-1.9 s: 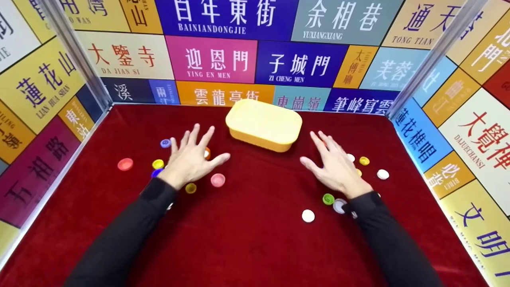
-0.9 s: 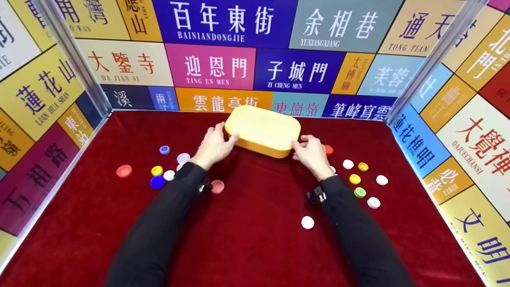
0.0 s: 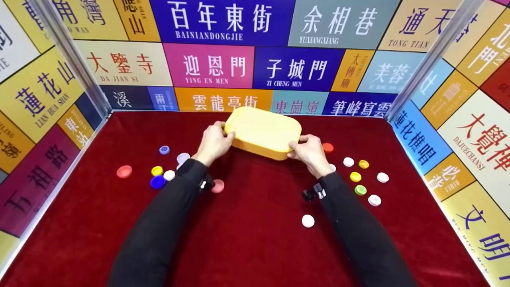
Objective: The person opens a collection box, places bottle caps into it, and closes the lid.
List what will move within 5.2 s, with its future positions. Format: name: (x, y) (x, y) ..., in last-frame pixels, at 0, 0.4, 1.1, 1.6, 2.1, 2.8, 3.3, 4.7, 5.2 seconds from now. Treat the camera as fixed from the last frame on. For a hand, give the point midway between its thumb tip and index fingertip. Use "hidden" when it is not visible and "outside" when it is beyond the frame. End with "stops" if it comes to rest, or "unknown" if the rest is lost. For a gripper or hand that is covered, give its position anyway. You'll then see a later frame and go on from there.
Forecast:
yellow plastic box: (262, 141) (263, 148) (264, 161) (263, 171) (263, 179) stops
yellow plastic lid: (263, 129) (264, 136) (264, 150) (263, 161) (263, 171) (264, 173) (263, 173) (264, 170) (264, 168)
left hand: (235, 125) (232, 128) (233, 148) (232, 160) (232, 170) (233, 173) (232, 172) (232, 168) (233, 164)
right hand: (299, 138) (302, 143) (305, 154) (306, 162) (307, 167) (308, 163) (287, 176) (279, 188) (280, 183)

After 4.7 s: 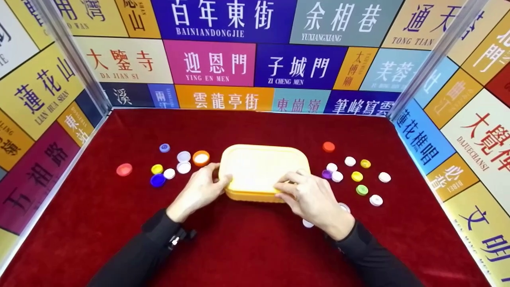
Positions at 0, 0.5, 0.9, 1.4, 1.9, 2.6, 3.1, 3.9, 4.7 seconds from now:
yellow plastic lid: (265, 169) (265, 167) (266, 162) (266, 144) (285, 112) (295, 118) (297, 130) stops
right hand: (279, 188) (281, 182) (285, 169) (295, 146) (312, 119) (315, 122) (318, 137) (319, 139) (333, 134)

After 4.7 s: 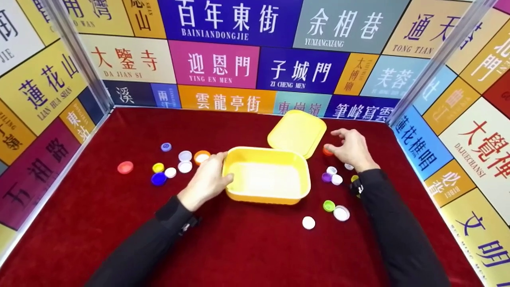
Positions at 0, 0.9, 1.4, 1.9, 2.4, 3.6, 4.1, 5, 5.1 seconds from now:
red-orange bottle cap: (328, 150) (328, 150) (322, 148) (301, 153) (283, 179) (282, 183) stops
right hand: (333, 137) (328, 147) (323, 144) (301, 150) (283, 175) (326, 150) (347, 157) (349, 161) (349, 162)

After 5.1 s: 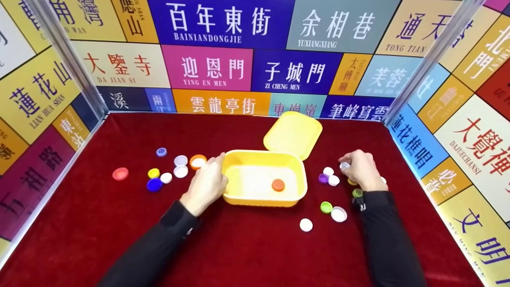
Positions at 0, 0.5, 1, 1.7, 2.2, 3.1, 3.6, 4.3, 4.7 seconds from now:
white bottle cap: (345, 167) (340, 161) (324, 153) (290, 165) (288, 171) hidden hidden hidden hidden
right hand: (345, 162) (342, 155) (326, 149) (291, 162) (286, 169) (293, 159) (326, 147) (369, 155) (376, 164)

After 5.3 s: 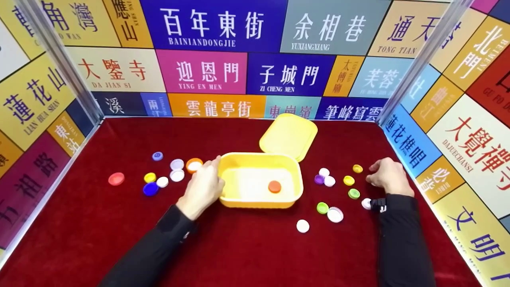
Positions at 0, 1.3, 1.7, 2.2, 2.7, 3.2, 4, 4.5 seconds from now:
white bottle cap: (373, 179) (339, 158) (305, 163) (269, 187) hidden hidden hidden hidden
right hand: (375, 172) (337, 152) (306, 158) (270, 183) (268, 186) (270, 182) (308, 153) (344, 152)

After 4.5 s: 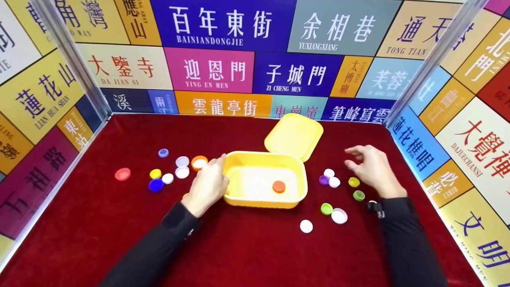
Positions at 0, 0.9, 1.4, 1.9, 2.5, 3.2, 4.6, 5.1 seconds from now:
yellow bottle cap: (363, 171) (363, 171) (363, 171) (356, 165) (336, 162) (302, 171) (293, 193) (293, 193)
right hand: (350, 153) (363, 168) (363, 168) (354, 161) (336, 159) (302, 170) (302, 168) (324, 157)

